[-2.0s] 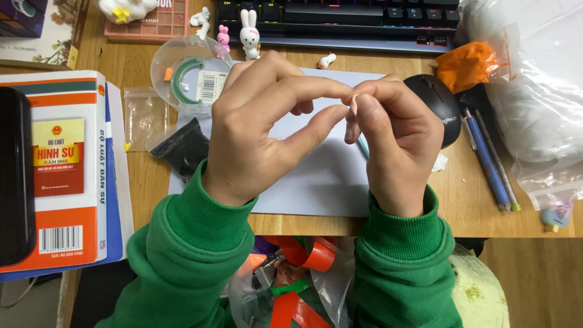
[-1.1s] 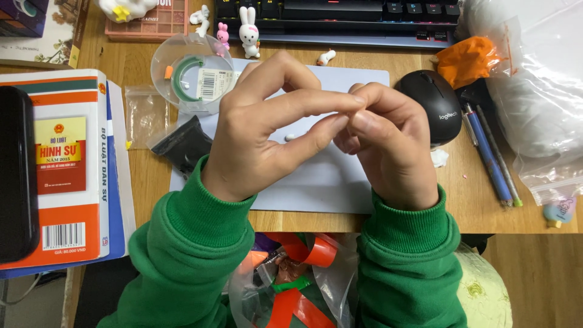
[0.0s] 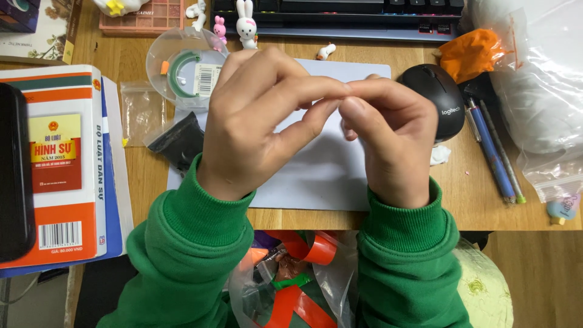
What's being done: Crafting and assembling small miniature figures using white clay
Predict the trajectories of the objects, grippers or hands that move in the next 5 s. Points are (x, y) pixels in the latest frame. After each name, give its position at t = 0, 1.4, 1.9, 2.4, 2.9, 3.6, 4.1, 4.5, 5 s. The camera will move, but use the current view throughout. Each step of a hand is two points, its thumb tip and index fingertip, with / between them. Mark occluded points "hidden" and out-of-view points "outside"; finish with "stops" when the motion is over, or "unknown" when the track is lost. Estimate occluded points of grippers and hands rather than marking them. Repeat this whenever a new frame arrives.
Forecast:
left hand: (334, 92)/(345, 88) (278, 89)/(283, 90) (282, 74)/(293, 57) (290, 83)/(284, 92) (292, 81)/(290, 91) (299, 80)/(303, 64) (333, 94)/(333, 84) (332, 91)/(330, 90) (333, 94)/(339, 85)
right hand: (344, 102)/(338, 96) (403, 54)/(383, 102) (399, 63)/(383, 84) (385, 57)/(373, 82) (391, 58)/(362, 74) (347, 77)/(350, 72) (342, 88)/(332, 105) (345, 94)/(334, 91) (339, 99)/(338, 100)

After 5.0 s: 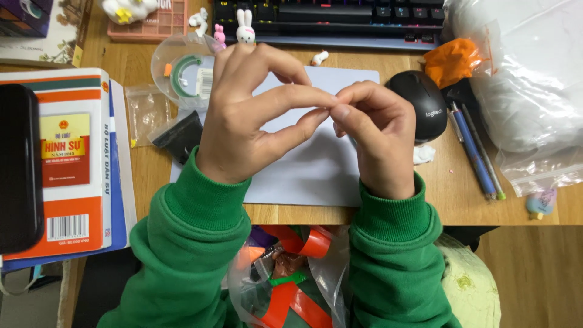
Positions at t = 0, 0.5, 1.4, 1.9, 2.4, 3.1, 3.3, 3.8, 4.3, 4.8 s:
tiny pink clay oval: hidden hidden hidden hidden hidden (330, 96) (332, 100) (332, 109) (328, 117) (363, 100)
left hand: (329, 102)/(335, 95) (300, 82)/(297, 97) (305, 87)/(297, 94) (274, 117)/(295, 137) (251, 251)/(283, 259) (326, 94)/(319, 89) (326, 99)/(325, 96) (327, 110)/(331, 102) (320, 111)/(322, 110) (284, 77)/(294, 77)
right hand: (335, 107)/(335, 108) (351, 97)/(334, 98) (384, 127)/(416, 82) (386, 126)/(411, 79) (379, 120)/(410, 80) (332, 103)/(326, 102) (335, 105)/(331, 108) (334, 114)/(332, 116) (334, 117)/(330, 123) (371, 98)/(358, 111)

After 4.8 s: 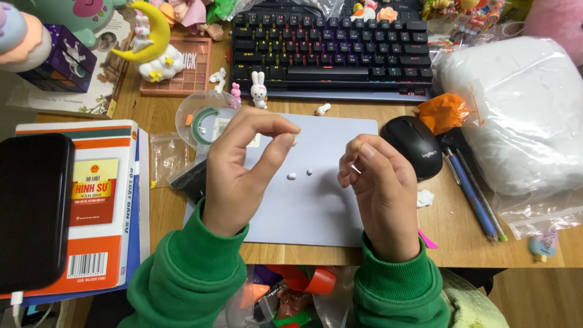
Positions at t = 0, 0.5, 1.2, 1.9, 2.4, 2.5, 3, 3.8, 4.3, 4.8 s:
tiny pink clay ball: (295, 143) (311, 148) (304, 152) hidden hidden hidden hidden hidden hidden hidden
left hand: (286, 134)/(294, 134) (307, 147)/(316, 150) (302, 154)/(298, 149) (303, 146)/(308, 143) (299, 149)/(304, 151) (306, 154)/(303, 147) (299, 150)/(308, 157) (297, 151)/(306, 167) (309, 157)/(326, 163) (305, 155)/(314, 174)
right hand: (364, 149)/(353, 160) (367, 148)/(362, 163) (376, 146)/(347, 158) (362, 145)/(353, 144) (363, 148)/(350, 165) (348, 157)/(352, 158) (364, 154)/(347, 172) (365, 155)/(346, 178) (361, 152)/(342, 172) (369, 156)/(353, 184)

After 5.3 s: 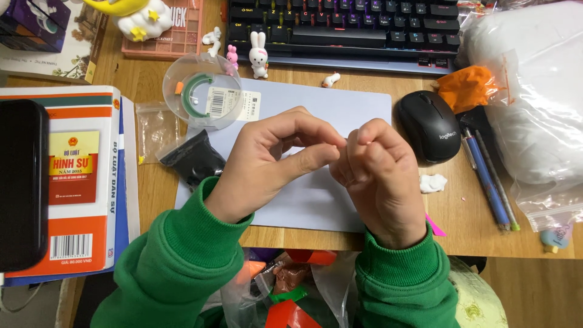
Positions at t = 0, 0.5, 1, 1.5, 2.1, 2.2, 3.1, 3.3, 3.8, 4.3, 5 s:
left hand: (335, 153)/(340, 143) (323, 138)/(328, 153) (323, 209)/(319, 207) (332, 190)/(324, 188) (327, 190)/(327, 184) (333, 191)/(331, 182) (335, 226)/(335, 217) (333, 228)/(332, 216) (334, 222)/(331, 216) stops
right hand: (370, 147)/(361, 145) (386, 129)/(366, 152) (388, 138)/(368, 143) (378, 172)/(359, 175) (369, 176)/(366, 170) (368, 179)/(362, 180) (376, 213)/(343, 211) (387, 217)/(346, 216) (389, 219)/(347, 220) stops

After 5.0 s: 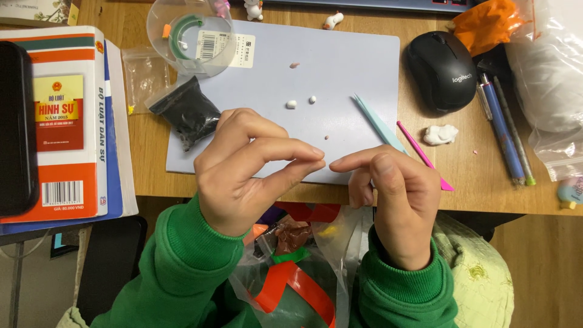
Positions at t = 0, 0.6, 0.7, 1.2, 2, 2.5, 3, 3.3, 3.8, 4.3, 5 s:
tiny pink clay ball: (326, 138) (326, 138) (326, 138) (326, 138) (326, 138) (326, 138) (326, 138) (326, 138) (326, 138) (326, 138) (330, 155)
tiny pink clay oval: (323, 159) (323, 159) (322, 163) (332, 169) (333, 172) (327, 163) (325, 165) (324, 166) (305, 146) (304, 136) (307, 133)
left hand: (318, 156)/(314, 150) (318, 163)/(316, 150) (318, 168)/(314, 156) (328, 168)/(329, 154) (326, 167)/(330, 158) (319, 160)/(323, 151) (319, 163)/(323, 154) (319, 163)/(320, 151) (304, 146)/(301, 139) (302, 134)/(300, 138) (289, 129)/(298, 125)
right hand: (384, 154)/(337, 166) (381, 156)/(336, 167) (383, 156)/(337, 167) (346, 169)/(336, 168) (344, 172)/(336, 170) (333, 178)/(337, 158) (336, 178)/(339, 161) (335, 178)/(338, 163) (341, 159)/(344, 142) (333, 142)/(332, 131) (337, 139)/(338, 141)

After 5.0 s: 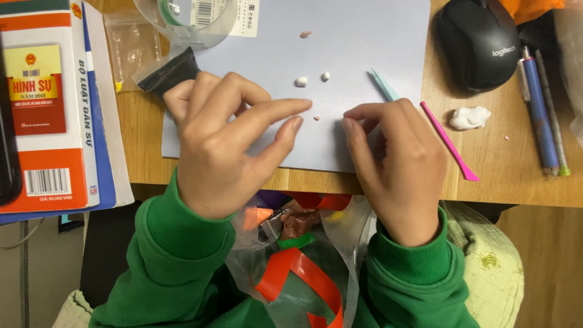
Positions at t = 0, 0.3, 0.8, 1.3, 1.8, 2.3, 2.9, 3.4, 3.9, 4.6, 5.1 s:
tiny pink clay ball: (347, 141) (349, 150) (355, 161) (354, 168) (357, 167) (347, 164) (333, 155) (345, 159) (346, 159) (329, 162) (327, 158)
left hand: (298, 108)/(309, 103) (343, 143)/(346, 130) (343, 153)/(350, 144) (345, 153)/(347, 153) (347, 161)/(350, 148) (338, 151)/(332, 148) (323, 142)/(319, 146) (332, 145)/(331, 143) (330, 151)/(327, 145) (318, 154)/(313, 144) (318, 154)/(313, 145)
right hand: (352, 119)/(354, 121) (360, 147)/(355, 145) (362, 154)/(357, 152) (356, 157)/(350, 154) (363, 158)/(352, 156) (377, 148)/(353, 149) (377, 149)/(352, 155) (369, 158)/(347, 156) (343, 184)/(352, 138) (329, 188)/(341, 146) (325, 194)/(335, 151)

